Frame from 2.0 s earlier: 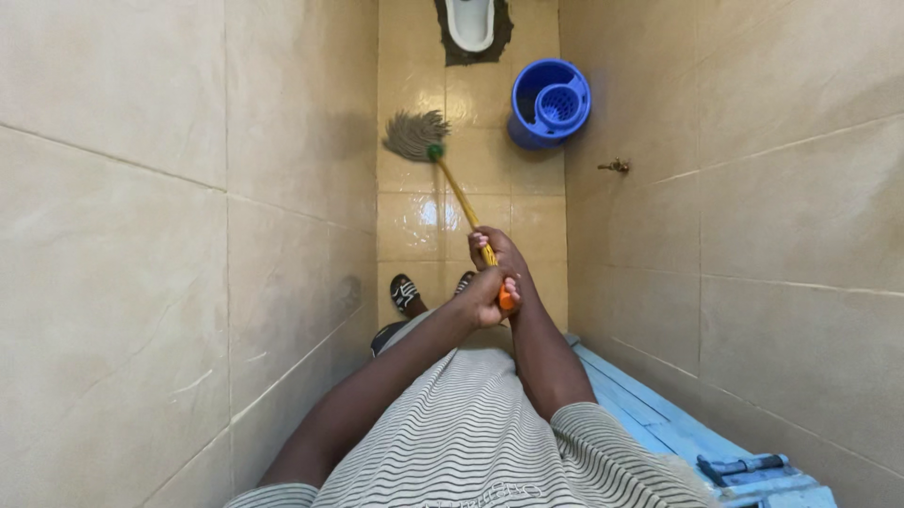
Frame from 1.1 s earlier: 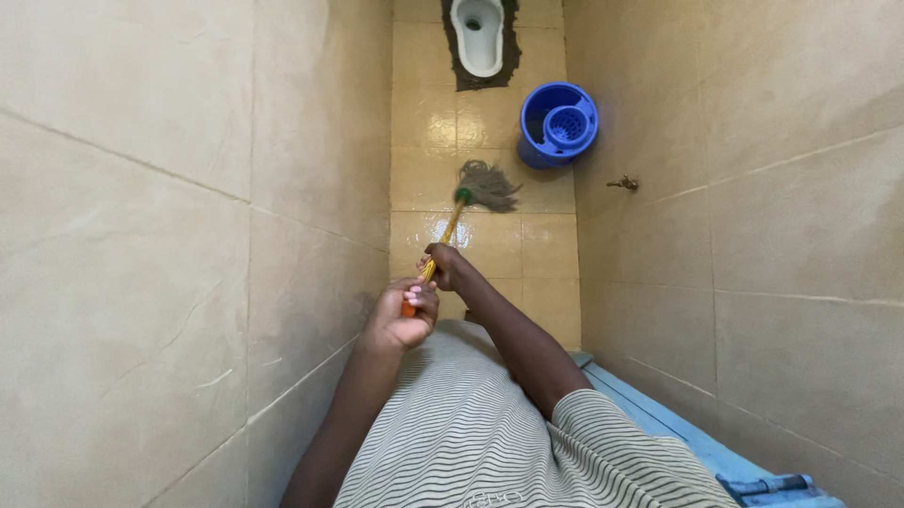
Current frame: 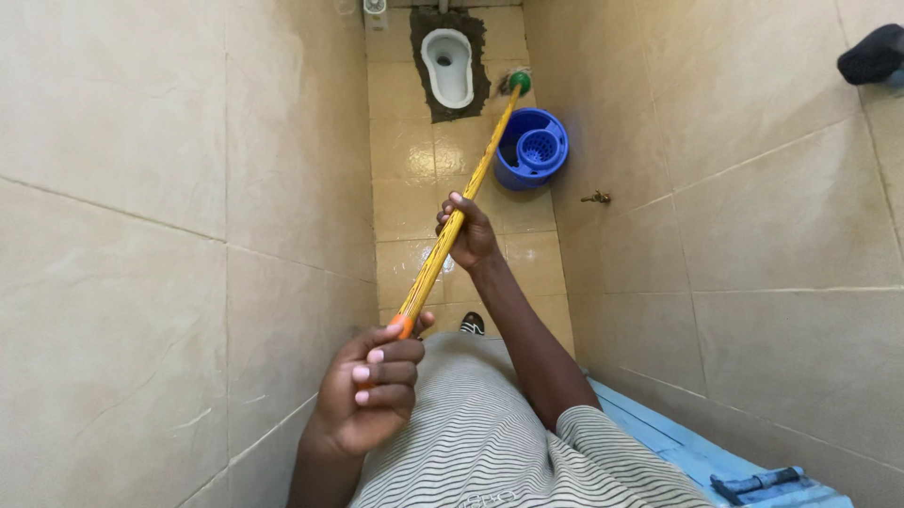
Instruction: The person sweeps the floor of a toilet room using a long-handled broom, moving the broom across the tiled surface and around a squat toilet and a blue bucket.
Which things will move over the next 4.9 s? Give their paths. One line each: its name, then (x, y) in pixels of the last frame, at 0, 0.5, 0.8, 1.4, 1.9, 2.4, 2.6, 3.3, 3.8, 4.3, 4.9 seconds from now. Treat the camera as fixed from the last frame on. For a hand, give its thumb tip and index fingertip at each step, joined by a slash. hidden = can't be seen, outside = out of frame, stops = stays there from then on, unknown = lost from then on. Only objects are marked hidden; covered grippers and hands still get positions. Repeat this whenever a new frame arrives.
yellow-handled string mop: (463, 206) (484, 217) (503, 196) (500, 141) (460, 88) (462, 101) (460, 90) (485, 92) (495, 142) (501, 142) (483, 130)
left hand: (392, 328)/(422, 320) (443, 282)/(460, 285) (481, 257)/(482, 240) (480, 134)/(486, 142) (379, 26)/(387, 62) (430, 55)/(431, 76) (422, 48)/(422, 74) (459, 68)/(454, 92) (496, 134)/(486, 143) (504, 152)/(495, 154) (481, 122)/(470, 124)
right hand: (458, 197)/(457, 204) (464, 221)/(462, 229) (487, 201)/(482, 210) (533, 221)/(524, 220) (527, 232)/(521, 231) (516, 217)/(511, 217) (514, 207)/(507, 208) (503, 223)/(498, 222) (493, 169)/(470, 166) (488, 166)/(461, 167) (473, 151)/(455, 155)

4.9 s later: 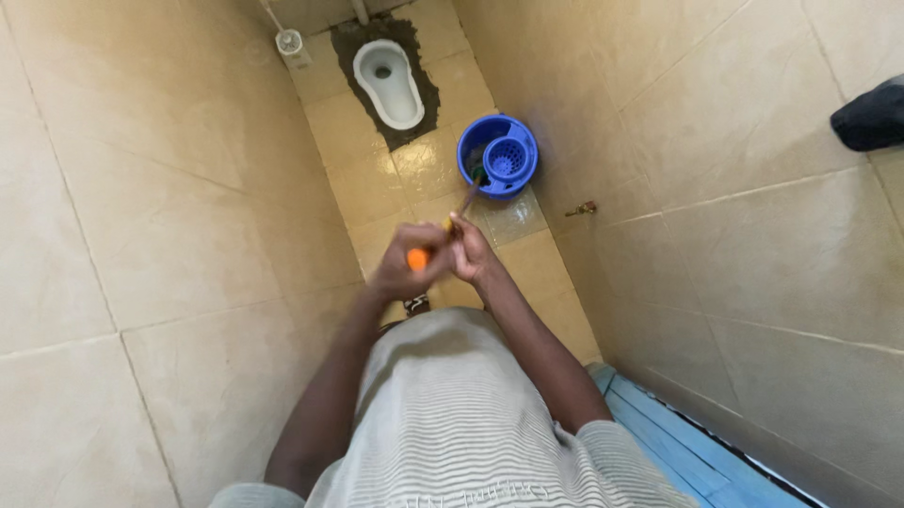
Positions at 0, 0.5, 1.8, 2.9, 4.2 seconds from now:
yellow-handled string mop: (458, 214) (426, 182) (415, 205) (252, 123) (275, 153)
left hand: (453, 251)/(440, 254) (382, 159)/(388, 183) (344, 231)/(352, 270) (70, 493)/(85, 474) outside
right hand: (453, 214)/(434, 222) (470, 203)/(450, 208) (434, 175)/(424, 180) (290, 72)/(281, 76) (330, 102)/(317, 98)

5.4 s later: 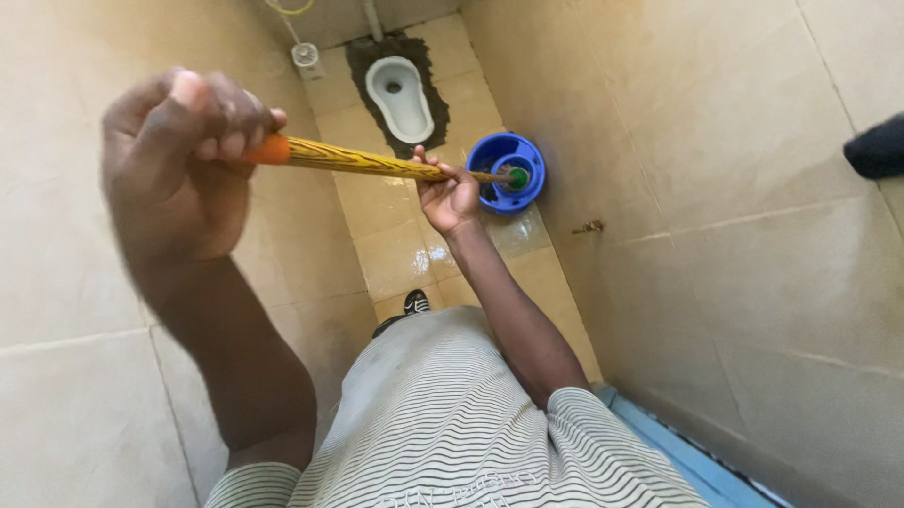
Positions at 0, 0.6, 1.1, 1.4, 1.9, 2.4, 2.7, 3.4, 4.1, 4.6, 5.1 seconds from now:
yellow-handled string mop: (395, 168) (384, 156) (390, 153) (384, 131) (401, 153) (406, 159) (422, 155) (430, 135) (447, 143) (460, 152) (466, 110)
left hand: (157, 116)/(182, 193) (177, 76)/(218, 148) (204, 83)/(230, 141) (184, 56)/(217, 89) (204, 91)/(227, 148) (222, 99)/(254, 123) (306, 95)/(322, 107) (276, 15)/(323, 80) (353, 72)/(367, 45) (377, 97)/(401, 134) (404, 11)/(426, 49)
right hand: (445, 164)/(436, 159) (429, 143)/(426, 140) (431, 130)/(434, 133) (437, 124)/(438, 126) (444, 144)/(447, 139) (449, 141)/(458, 149) (456, 139)/(461, 139) (457, 130)/(466, 131) (475, 146)/(484, 143) (475, 145)/(481, 141) (466, 131)/(473, 126)

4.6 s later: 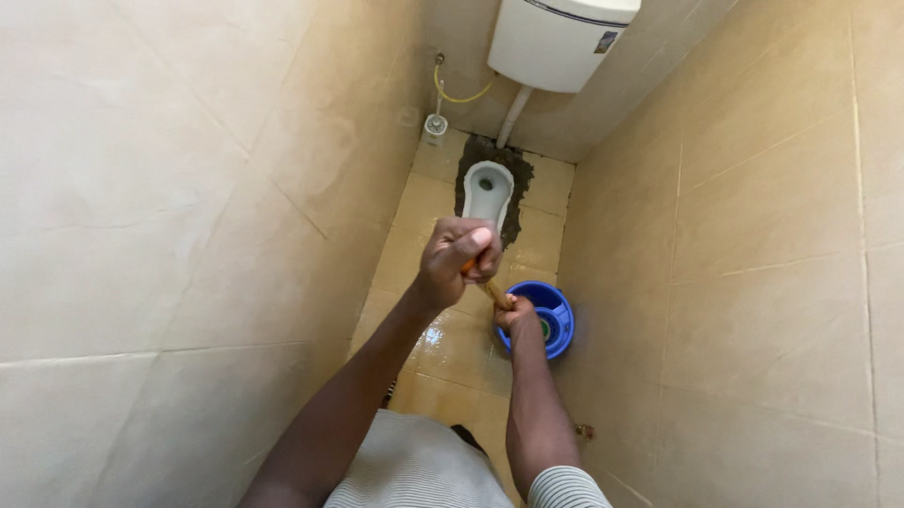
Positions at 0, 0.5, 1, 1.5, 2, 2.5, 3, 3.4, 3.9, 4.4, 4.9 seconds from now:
yellow-handled string mop: (497, 294) (521, 267) (545, 263) (480, 244) (477, 241) (488, 234) (502, 221) (508, 216) (517, 209) (443, 217) (396, 217)
left hand: (480, 235)/(477, 267) (533, 195)/(530, 223) (536, 196)/(534, 227) (446, 170)/(448, 196) (447, 163)/(445, 183) (464, 141)/(462, 166) (505, 106)/(502, 141) (527, 115)/(526, 152) (493, 149)/(495, 177) (322, 248)/(318, 268) (405, 270)/(399, 272)
right hand: (506, 291)/(512, 291) (506, 276)/(514, 276) (520, 260)/(522, 258) (495, 249)/(495, 250) (492, 246)/(491, 246) (497, 240)/(503, 245) (509, 239)/(512, 239) (546, 198)/(544, 212) (536, 207)/(530, 224) (485, 198)/(487, 208) (384, 263)/(381, 268)

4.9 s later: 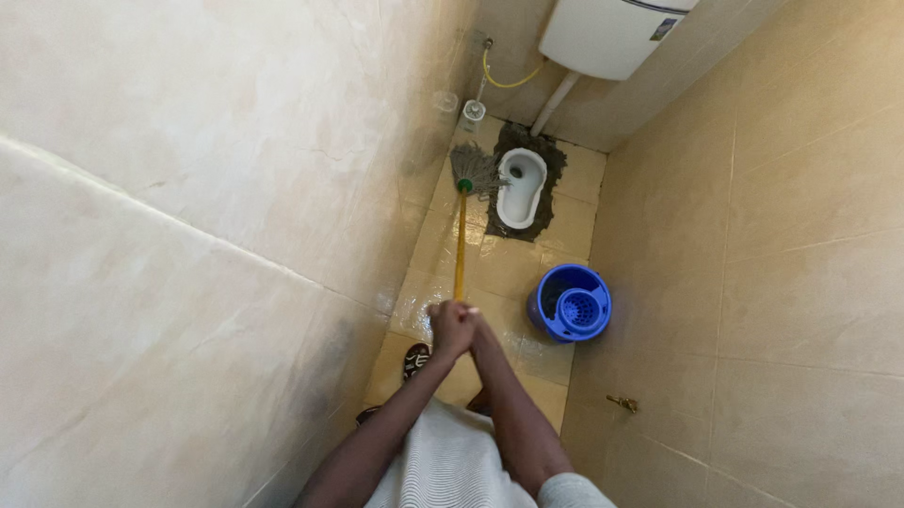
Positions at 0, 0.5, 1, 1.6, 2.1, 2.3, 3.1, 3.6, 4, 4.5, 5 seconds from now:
yellow-handled string mop: (460, 251) (458, 292) (499, 338) (450, 335) (505, 361) (488, 369) (468, 398) (498, 467) (456, 417) (440, 325) (441, 392)
left hand: (470, 312)/(463, 313) (465, 373)/(463, 367) (478, 415)/(472, 416) (468, 428)/(448, 398) (510, 439)/(505, 432) (466, 436)/(459, 439) (516, 468)/(512, 469) (458, 486)/(459, 492) (440, 490)/(434, 488) (415, 388)/(412, 392) (459, 484)/(455, 487)
right hand: (445, 299)/(442, 304) (437, 324)/(440, 327) (474, 354)/(471, 355) (433, 365)/(426, 370) (486, 376)/(482, 375) (456, 383)/(451, 384) (471, 416)/(467, 417) (467, 444)/(465, 441) (432, 408)/(428, 405) (426, 393)/(411, 405) (453, 402)/(431, 407)

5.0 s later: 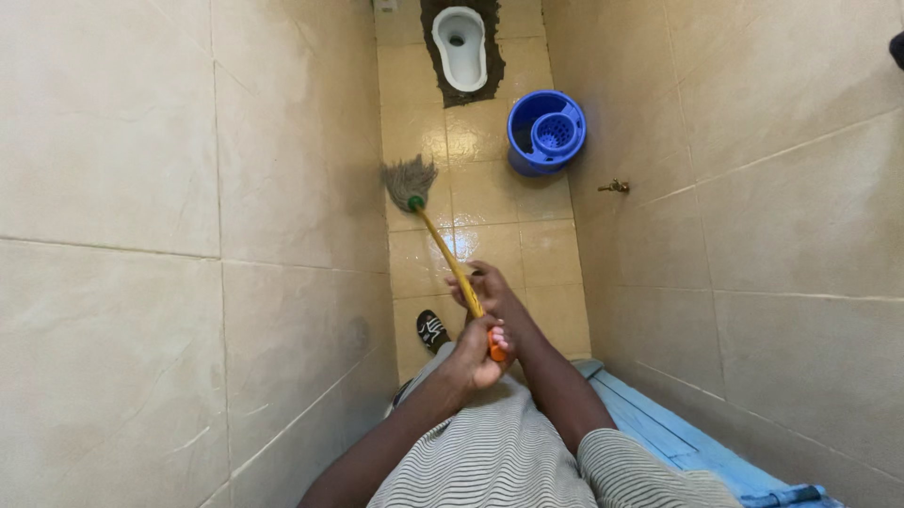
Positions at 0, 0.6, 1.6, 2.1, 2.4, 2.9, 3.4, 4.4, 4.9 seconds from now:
yellow-handled string mop: (449, 258) (547, 275) (462, 272) (465, 265) (549, 246) (521, 233) (467, 160) (401, 174) (473, 185)
left hand: (498, 320)/(495, 324) (554, 335)/(552, 342) (434, 296)/(431, 304) (502, 283)/(491, 290) (569, 263)/(565, 268) (498, 250)/(508, 254) (478, 194)/(472, 197) (449, 223)/(442, 228) (507, 252)/(495, 256)
right hand: (469, 263)/(453, 278) (539, 284)/(536, 290) (447, 272)/(441, 288) (455, 275)/(456, 285) (528, 243)/(525, 250) (492, 246)/(489, 260) (460, 178)/(456, 187) (417, 210)/(415, 216) (477, 224)/(481, 216)

